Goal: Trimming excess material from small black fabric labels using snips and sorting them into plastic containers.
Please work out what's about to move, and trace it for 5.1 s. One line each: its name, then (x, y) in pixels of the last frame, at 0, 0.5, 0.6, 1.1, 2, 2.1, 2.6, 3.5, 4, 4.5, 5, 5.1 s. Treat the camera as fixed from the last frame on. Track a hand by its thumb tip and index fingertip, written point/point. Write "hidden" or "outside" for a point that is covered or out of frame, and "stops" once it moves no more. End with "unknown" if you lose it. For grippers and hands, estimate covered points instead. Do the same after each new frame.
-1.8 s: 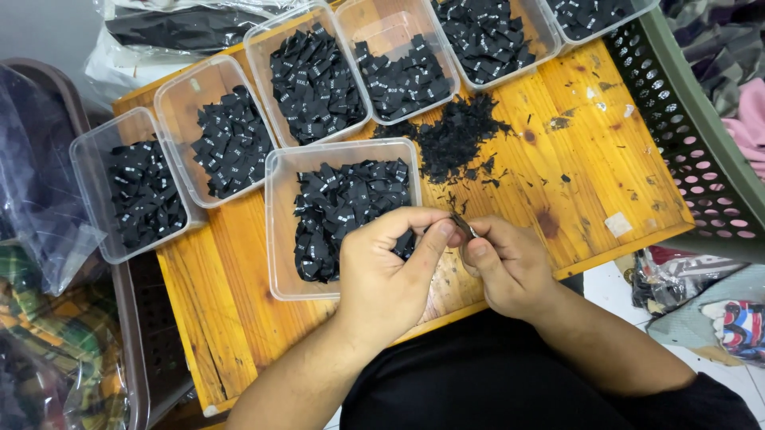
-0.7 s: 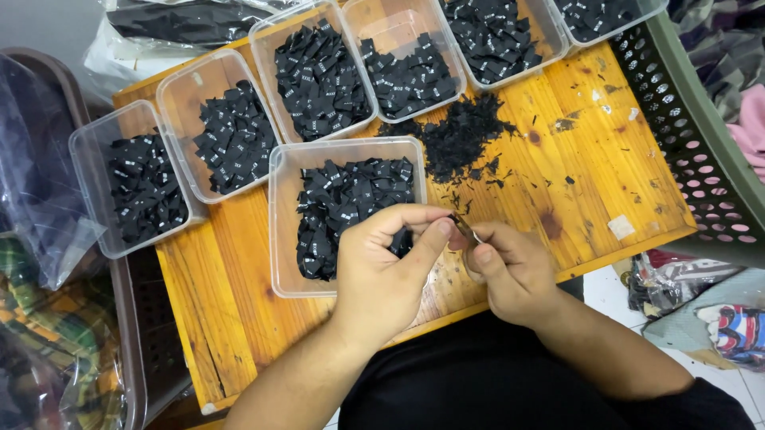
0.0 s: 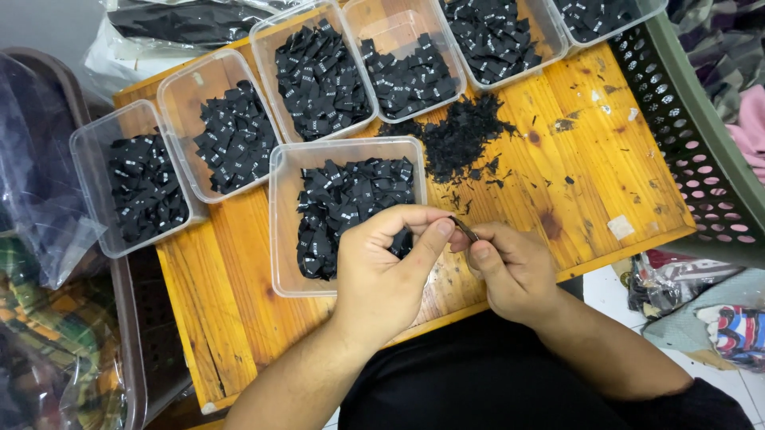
metal thread snips: (466, 231) (490, 212) (488, 211) (496, 214) (494, 221) (493, 220) (494, 217) (496, 216) (493, 215) (492, 216) (501, 243) (494, 342)
small black fabric label: (454, 222) (438, 224) (434, 223) (391, 205) (272, 143) (254, 133) (279, 150) hidden hidden hidden hidden hidden
small black fabric label: hidden hidden hidden hidden hidden hidden hidden hidden hidden (378, 211) (388, 228) (390, 232)
bunch of black fabric labels: (402, 242) hidden hidden hidden hidden hidden (231, 167) (262, 192) (281, 207) (356, 221) (371, 242) (370, 235)
left hand: (449, 224)/(451, 219) (420, 232)/(447, 212) (414, 234)/(443, 211) (385, 212)/(394, 196) (221, 157)/(217, 149) (254, 139)/(249, 130) (272, 151)/(280, 144) (190, 165)/(206, 149) (286, 211)/(311, 158) (380, 216)/(395, 191) (414, 238)/(415, 228) (404, 228)/(407, 226)
right hand: (479, 247)/(455, 241) (501, 227)/(467, 224) (499, 224)/(468, 223) (505, 222)/(476, 221) (502, 229)/(472, 227) (501, 227)/(471, 225) (504, 225)/(472, 224) (504, 226)/(473, 224) (503, 225)/(472, 224) (504, 224)/(472, 219) (465, 257)/(479, 252) (433, 405)/(468, 355)

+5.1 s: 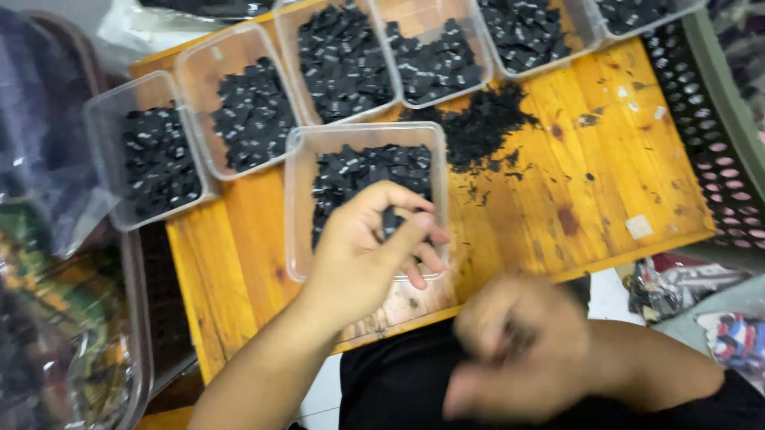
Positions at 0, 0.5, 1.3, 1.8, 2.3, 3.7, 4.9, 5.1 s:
metal thread snips: (516, 336) (512, 417) (526, 202) (536, 191) (523, 195) (457, 236) stops
small black fabric label: (411, 220) (420, 237) (437, 251) (450, 237) (443, 229) stops
bunch of black fabric labels: (391, 222) (399, 228) (400, 229) (398, 251) (387, 243) (384, 245) (378, 252) (381, 251)
left hand: (427, 216)/(429, 215) (411, 244)/(447, 217) (423, 236)/(446, 220) (442, 243)/(449, 253) (438, 237)/(443, 222) (436, 230)/(434, 226) (431, 233)/(426, 229) (438, 234)/(433, 222)
right hand: (451, 395)/(490, 347) outside (456, 245)/(503, 228) (464, 232)/(511, 212) (504, 225)/(504, 224) (468, 253)/(459, 262) stops

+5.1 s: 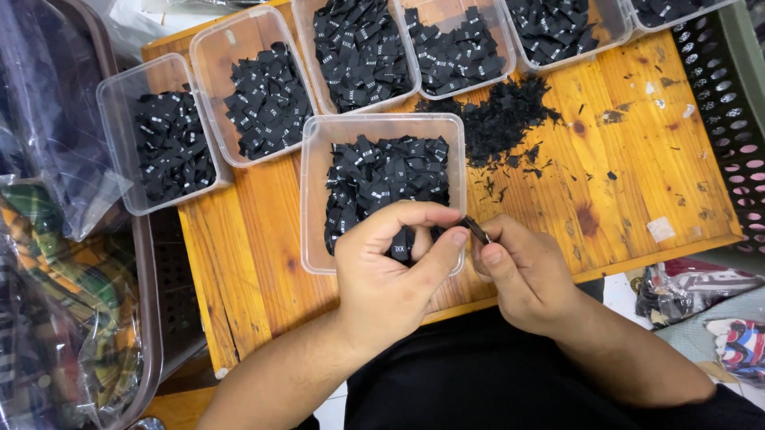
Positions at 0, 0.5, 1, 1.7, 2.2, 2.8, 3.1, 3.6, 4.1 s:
metal thread snips: (477, 232) (478, 232) (480, 233) (486, 234) (484, 235) (537, 209) (537, 234) (537, 222) (550, 214)
small black fabric label: (463, 223) (467, 223) (469, 225) (476, 227) (476, 226) (477, 229) (479, 237) (481, 248) (490, 230)
bunch of black fabric labels: (402, 244) (407, 245) (409, 245) (418, 245) (418, 246) (421, 245) (422, 260) (428, 266) (425, 254)
left hand: (462, 228)/(457, 215) (462, 230)/(462, 220) (464, 231)/(462, 221) (473, 235)/(470, 225) (473, 236)/(468, 229) (474, 231)/(478, 224) (489, 247)/(489, 234) (510, 279)/(488, 224) (489, 255)/(477, 239)
right hand: (489, 250)/(477, 261) (488, 251)/(477, 260) (489, 249)/(480, 259) (498, 253)/(484, 264) (494, 250)/(481, 260) (522, 225)/(505, 226) (501, 247)/(491, 236) (500, 240)/(493, 241) (513, 229)/(500, 231)

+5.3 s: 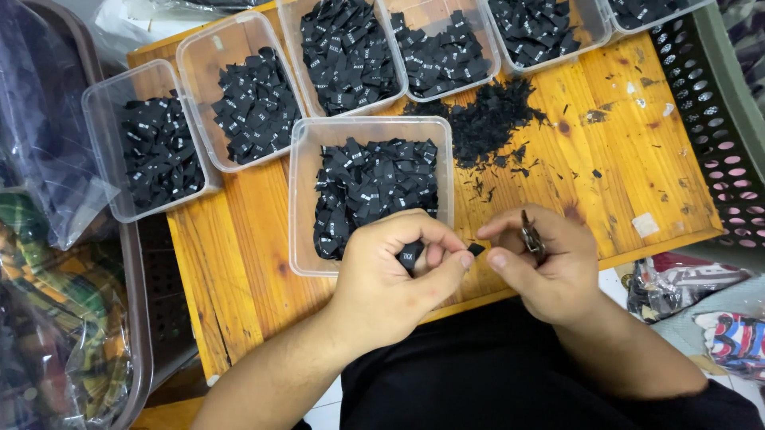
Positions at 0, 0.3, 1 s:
metal thread snips: (532, 238) (555, 225) (474, 241)
small black fabric label: (475, 250) (478, 241) (461, 228)
left hand: (468, 255)/(463, 260) (479, 259)/(474, 230) (456, 235)/(459, 224)
right hand: (489, 251)/(486, 233) (501, 238)/(494, 232) (488, 259)/(473, 273)

